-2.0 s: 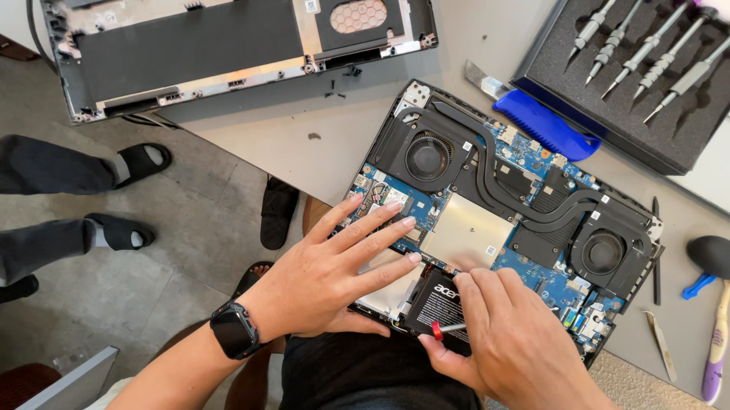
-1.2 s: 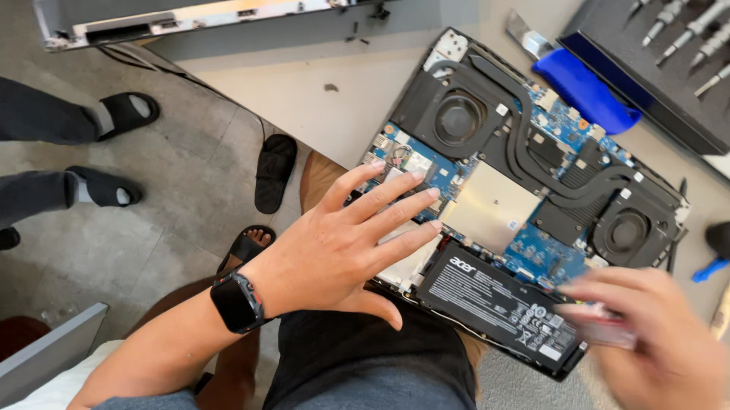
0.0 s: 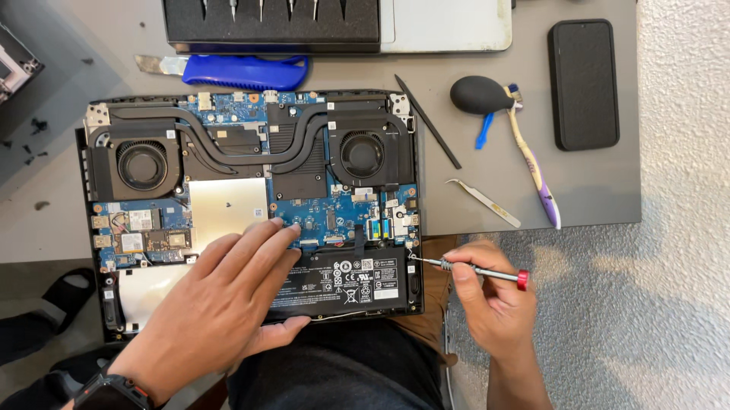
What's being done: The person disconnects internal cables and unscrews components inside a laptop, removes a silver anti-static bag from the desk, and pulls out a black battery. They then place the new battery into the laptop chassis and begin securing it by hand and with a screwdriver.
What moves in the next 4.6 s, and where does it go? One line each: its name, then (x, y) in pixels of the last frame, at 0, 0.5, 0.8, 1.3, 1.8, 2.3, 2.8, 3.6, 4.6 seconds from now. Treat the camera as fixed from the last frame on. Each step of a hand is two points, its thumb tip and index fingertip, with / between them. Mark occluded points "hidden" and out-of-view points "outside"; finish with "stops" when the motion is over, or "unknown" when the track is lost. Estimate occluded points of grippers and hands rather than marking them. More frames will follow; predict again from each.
red-capped precision screwdriver: (473, 270) (463, 258) (462, 254) (464, 256) (481, 257) (430, 282) (424, 277) (495, 159) (504, 161)
curved metal tweezers: (486, 202) (486, 202) (486, 202) (486, 202) (486, 202) (486, 202) (486, 202) (486, 202) (449, 321)
left hand: (311, 325)/(291, 247) (313, 321)/(289, 250) (311, 320)/(289, 251) (318, 322)/(293, 246) (319, 325)/(294, 245) (321, 325)/(293, 248) (321, 328)/(288, 247) (325, 327)/(292, 252) (329, 329)/(290, 248)
right hand: (460, 267)/(451, 259) (451, 253)/(436, 249) (455, 250)/(437, 247) (458, 249)/(439, 248) (476, 250)/(458, 251) (406, 319)/(403, 244) (412, 317)/(398, 250) (504, 174)/(491, 152) (442, 323)/(439, 317)

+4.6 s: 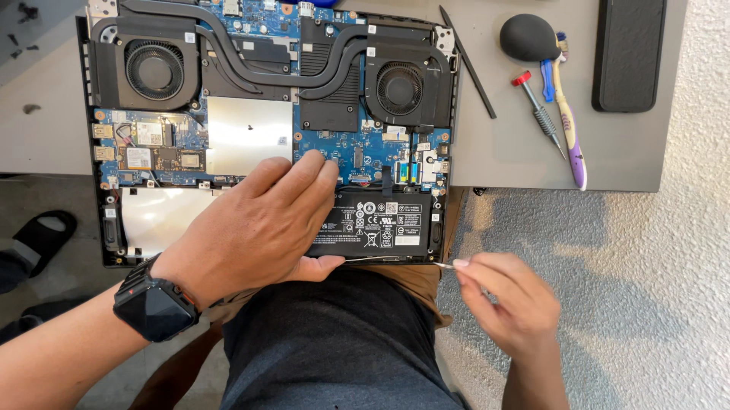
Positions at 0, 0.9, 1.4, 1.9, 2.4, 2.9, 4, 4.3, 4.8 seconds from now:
curved metal tweezers: (465, 271) (449, 269) (454, 269) (449, 289) (438, 284) (434, 286) (475, 239) (431, 197) (382, 178)
left hand: (349, 267)/(314, 180) (351, 268)/(315, 185) (352, 269)/(316, 185) (351, 265)/(309, 191) (349, 264)/(316, 180) (352, 263)/(318, 180) (300, 282)/(279, 181) (300, 270)/(279, 185) (299, 267)/(278, 182)
right hand: (461, 271)/(461, 264) (448, 269)/(441, 262) (448, 271)/(440, 261) (441, 280)/(447, 269) (422, 265)/(426, 258) (418, 265)/(426, 258) (428, 263)/(453, 217) (417, 191)/(410, 172) (373, 188)/(377, 171)

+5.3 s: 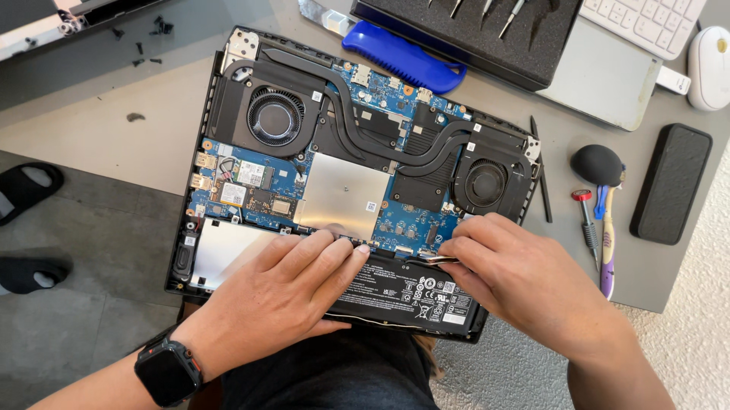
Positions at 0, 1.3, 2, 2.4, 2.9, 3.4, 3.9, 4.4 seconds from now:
curved metal tweezers: (443, 260) (435, 261) (474, 294) (497, 268) (494, 256) (494, 259) (470, 280) (466, 276)
left hand: (355, 327)/(359, 249) (351, 331)/(362, 248) (427, 265)/(419, 275) (453, 270)/(440, 277) (462, 292)/(429, 292) (415, 352)/(436, 281) (417, 311)/(425, 292) (417, 312)/(421, 294)
right hand: (448, 271)/(448, 258) (439, 266)/(453, 264) (451, 291)/(455, 265) (480, 260)/(479, 254) (482, 251)/(477, 233) (482, 254)/(476, 239) (476, 294)/(478, 274) (462, 272)/(460, 270)

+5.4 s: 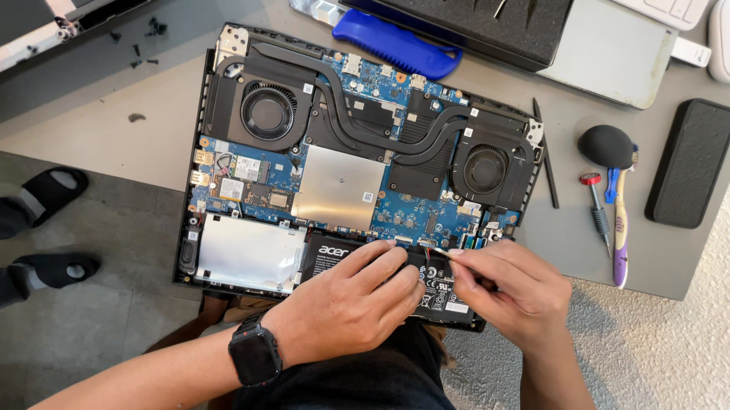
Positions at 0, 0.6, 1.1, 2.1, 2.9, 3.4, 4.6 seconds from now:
battery cable with white connector: (427, 245) (426, 245) (427, 246) (427, 248) (427, 248) (434, 269) (435, 248)
left hand: (412, 301)/(418, 282) (412, 302)/(417, 283) (411, 302)/(416, 283) (416, 303)/(420, 284) (416, 302)/(418, 284) (416, 302)/(411, 293) (312, 320)/(318, 233)
right hand: (456, 260)/(456, 255) (449, 254)/(444, 252) (447, 251)/(444, 255) (462, 255)/(458, 257) (461, 255)/(459, 257) (461, 256)/(455, 261) (398, 338)/(425, 257)

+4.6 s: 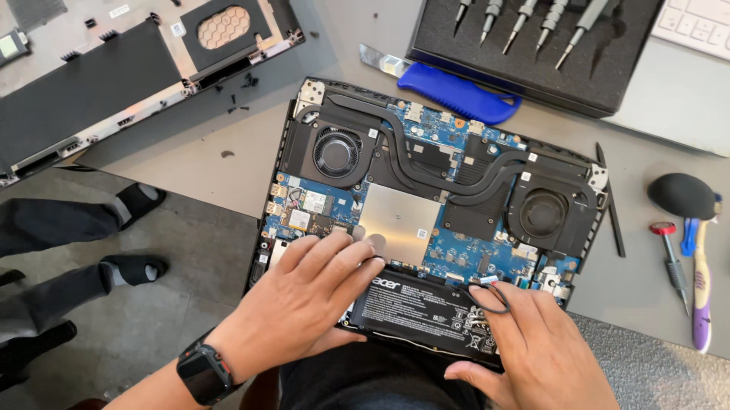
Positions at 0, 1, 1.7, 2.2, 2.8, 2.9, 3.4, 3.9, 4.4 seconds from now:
curved metal tweezers: hidden hidden (542, 328) (447, 284) (412, 266) (432, 258) (412, 262) (412, 262) (411, 269)
left hand: (362, 342)/(375, 259) (369, 351)/(366, 252) (327, 335)/(320, 233) (333, 319)/(332, 252) (342, 297)/(358, 267) (342, 298)/(358, 267) (339, 297)/(358, 265) stops
right hand: (445, 370)/(477, 290) (448, 367)/(474, 294) (481, 376)/(513, 302) (460, 309)/(444, 249) (413, 280)/(416, 261) (427, 269)/(423, 255) (401, 274)/(407, 269) (403, 273)/(409, 270) (401, 280)/(409, 273)

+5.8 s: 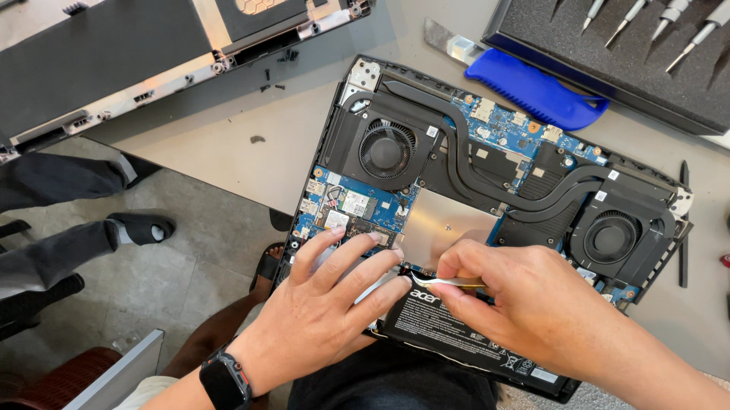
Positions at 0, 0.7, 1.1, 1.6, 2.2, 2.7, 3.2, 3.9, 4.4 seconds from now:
curved metal tweezers: (452, 282) (452, 281) (453, 284) (674, 268) (688, 230) hidden hidden hidden hidden
laptop bottom cover: (154, 46) (154, 46) (154, 46) (154, 46) (154, 46) outside outside hidden outside
silver anti-static bag: hidden hidden hidden hidden hidden hidden hidden (41, 9) (116, 72)
left hand: (386, 312)/(405, 279) (387, 317)/(405, 278) (364, 331)/(408, 275) (380, 363)/(377, 266) (154, 161)/(145, 119) (44, 118)/(101, 112) outside outside outside
right hand: (440, 296)/(450, 287) (439, 295)/(447, 285) (438, 295)/(452, 280) (650, 293)/(646, 267) (661, 235)/(664, 213) outside outside (114, 64)/outside (162, 49)/(104, 1)

